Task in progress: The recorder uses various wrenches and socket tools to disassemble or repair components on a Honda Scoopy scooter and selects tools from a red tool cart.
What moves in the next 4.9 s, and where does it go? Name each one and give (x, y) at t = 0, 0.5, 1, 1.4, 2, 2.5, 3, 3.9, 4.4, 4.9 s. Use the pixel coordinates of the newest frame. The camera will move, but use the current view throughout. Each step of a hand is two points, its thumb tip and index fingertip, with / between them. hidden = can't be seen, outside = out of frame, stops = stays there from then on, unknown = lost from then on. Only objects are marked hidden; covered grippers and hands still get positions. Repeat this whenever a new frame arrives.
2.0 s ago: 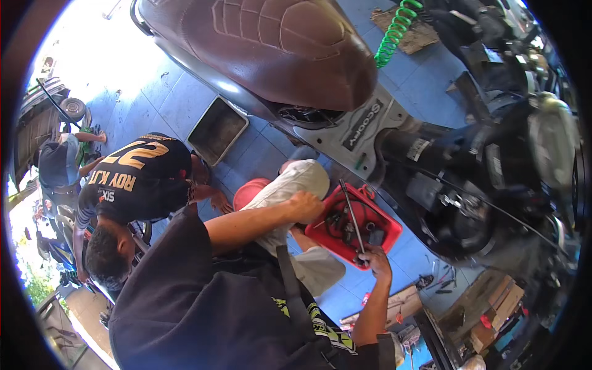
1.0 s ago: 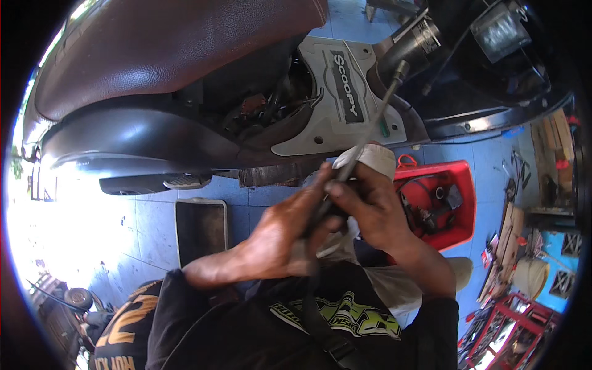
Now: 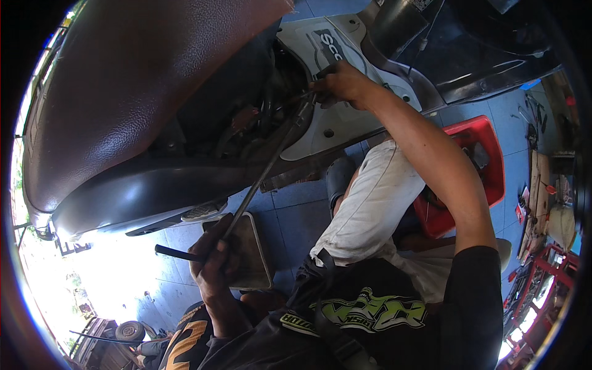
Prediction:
long T-handle socket wrench: (258, 182) (297, 173) (290, 177) (292, 178) (295, 180) (297, 180) (301, 179) (286, 177) (265, 182) (271, 177)
left hand: (221, 244)/(223, 221) (272, 246)/(280, 208) (284, 214)/(286, 228) (301, 209)/(292, 231) (306, 209)/(295, 227) (305, 221)/(294, 218) (312, 209)/(302, 214) (289, 219)/(276, 209) (258, 221)/(254, 228) (262, 214)/(255, 225)
right hand: (310, 84)/(314, 88) (310, 83)/(312, 84) (301, 75)/(294, 82) (291, 84)/(291, 90) (291, 88)/(289, 91) (291, 86)/(292, 91) (292, 87)/(294, 91) (305, 70)/(298, 84) (289, 71)/(283, 83) (296, 74)/(289, 87)

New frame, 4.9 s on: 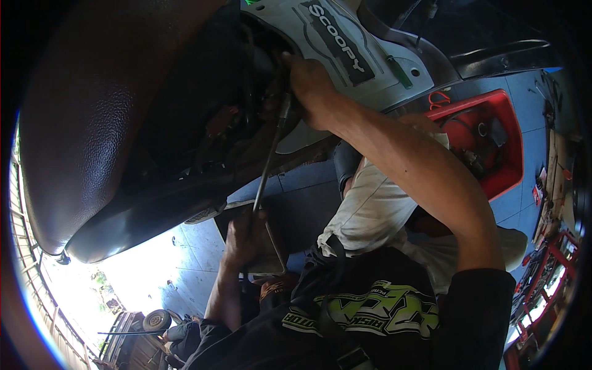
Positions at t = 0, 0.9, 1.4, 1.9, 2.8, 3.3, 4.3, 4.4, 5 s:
long T-handle socket wrench: (265, 176) (267, 176) (264, 174) (281, 172) (287, 168) (289, 168) (279, 202) (285, 202) (288, 175)
short metal wrench: hidden hidden hidden hidden hidden hidden (274, 90) (276, 86) (538, 168)
left hand: (262, 212)/(257, 222) (268, 207)/(264, 210) (269, 198)/(265, 202) (285, 214)/(280, 217) (293, 198)/(291, 203) (297, 195)/(297, 203) (274, 227)/(270, 235) (280, 227)/(276, 234) (313, 171)/(309, 170)
right hand: (279, 58)/(273, 73) (272, 92)/(285, 90) (263, 99)/(277, 92) (281, 81)/(296, 93) (273, 89)/(286, 82) (272, 91)/(284, 80) (284, 71)/(286, 76) (285, 65)/(287, 71) (530, 153)/(521, 161)

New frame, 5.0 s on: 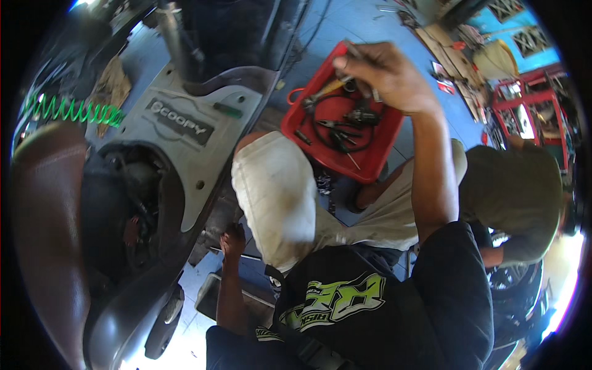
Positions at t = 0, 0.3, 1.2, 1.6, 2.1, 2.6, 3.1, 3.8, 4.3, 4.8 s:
long T-handle socket wrench: (225, 242) (225, 232) (230, 169) (252, 135) (351, 42) outside hidden hidden (471, 13) (510, 34)
short metal wrench: (364, 68) (353, 104) hidden hidden hidden hidden hidden hidden hidden hidden
left hand: (240, 227)/(238, 228) (238, 192)/(234, 191) (240, 160)/(232, 160) (262, 129)/(255, 128) (307, 156)/(299, 141) (469, 9)/(457, 3) (426, 34)/(410, 27) (469, 13)/(459, 8) (477, 18)/(468, 13) (514, 43)/(509, 39)
right hand: (337, 68)/(348, 81) (346, 111)/(353, 111) (378, 129)/(376, 117) (359, 146)/(355, 140) (388, 141)/(384, 132) (511, 126)/(503, 127) (525, 103)/(520, 105) (528, 69)/(525, 72) (531, 75)/(530, 81) (535, 95)/(532, 100)

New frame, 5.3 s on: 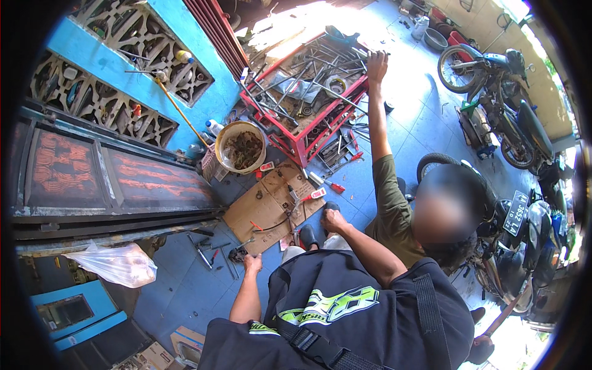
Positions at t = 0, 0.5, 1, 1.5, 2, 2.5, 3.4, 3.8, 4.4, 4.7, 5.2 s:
long T-handle socket wrench: (253, 259) (256, 264) (254, 259) (252, 255) (260, 243) (323, 107) (305, 83) hidden hidden hidden hidden
small dark socket: hidden hidden hidden hidden hidden (320, 240) (345, 207) (333, 229) (337, 232) (337, 223) (327, 200)
left hand: (261, 253)/(260, 258) (263, 259)/(263, 263) (260, 255)/(261, 259) (259, 250)/(259, 253) (268, 240)/(264, 242) (331, 107)/(323, 105) (315, 65)/(309, 70) (337, 72)/(331, 66) (303, 60)/(291, 58) (299, 71)/(288, 69) (302, 70)/(295, 68)
right hand: (322, 220)/(326, 218) (316, 223)/(321, 220) (324, 220)/(330, 217) (320, 231)/(326, 227) (325, 234)/(329, 231) (320, 239)/(322, 238) (343, 205)/(343, 205) (331, 225)/(332, 226) (335, 230)/(336, 231) (336, 220)/(336, 221) (326, 199)/(327, 199)

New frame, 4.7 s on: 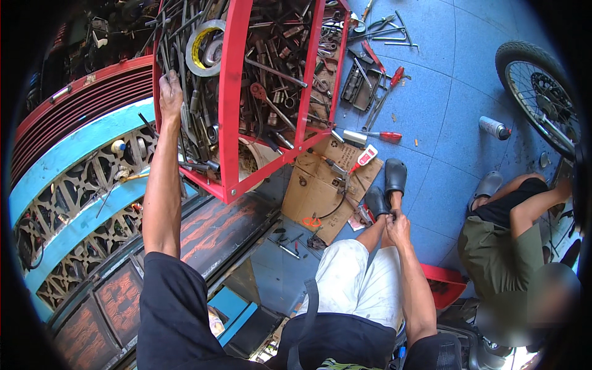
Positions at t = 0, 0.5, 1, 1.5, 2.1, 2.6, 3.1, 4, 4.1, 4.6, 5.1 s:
small dark socket: (393, 216) (368, 188) hidden hidden hidden hidden hidden hidden hidden hidden hidden
right hand: (390, 215)/(393, 211) (365, 188)/(369, 185) (314, 102)/(316, 88) (284, 103)/(283, 97) (282, 140)/(280, 132) (282, 140)/(282, 134) (280, 136)/(283, 134) (276, 142)/(276, 137) (273, 145)/(272, 140) (283, 138)/(284, 138) (276, 124)/(281, 113)

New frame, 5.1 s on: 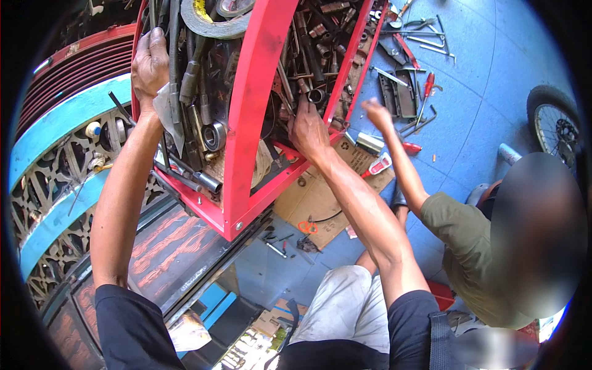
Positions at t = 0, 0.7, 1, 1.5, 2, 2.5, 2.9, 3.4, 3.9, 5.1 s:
left hand: (157, 31)/(164, 33) (156, 27)/(165, 32) (158, 26)/(169, 31) (155, 31)/(167, 37) (158, 31)/(163, 34) (159, 34)/(161, 34) (161, 59)/(154, 49) (132, 76)/(116, 76) (389, 172)/(342, 159) (298, 34)/(274, 38)
right hand: (292, 121)/(299, 106) (293, 111)/(297, 103) (264, 113)/(265, 98) (287, 131)/(287, 114) (287, 99)/(287, 74) (287, 132)/(280, 110) (319, 133)/(307, 102) (399, 69)/(391, 54) (386, 38)/(374, 27) outside

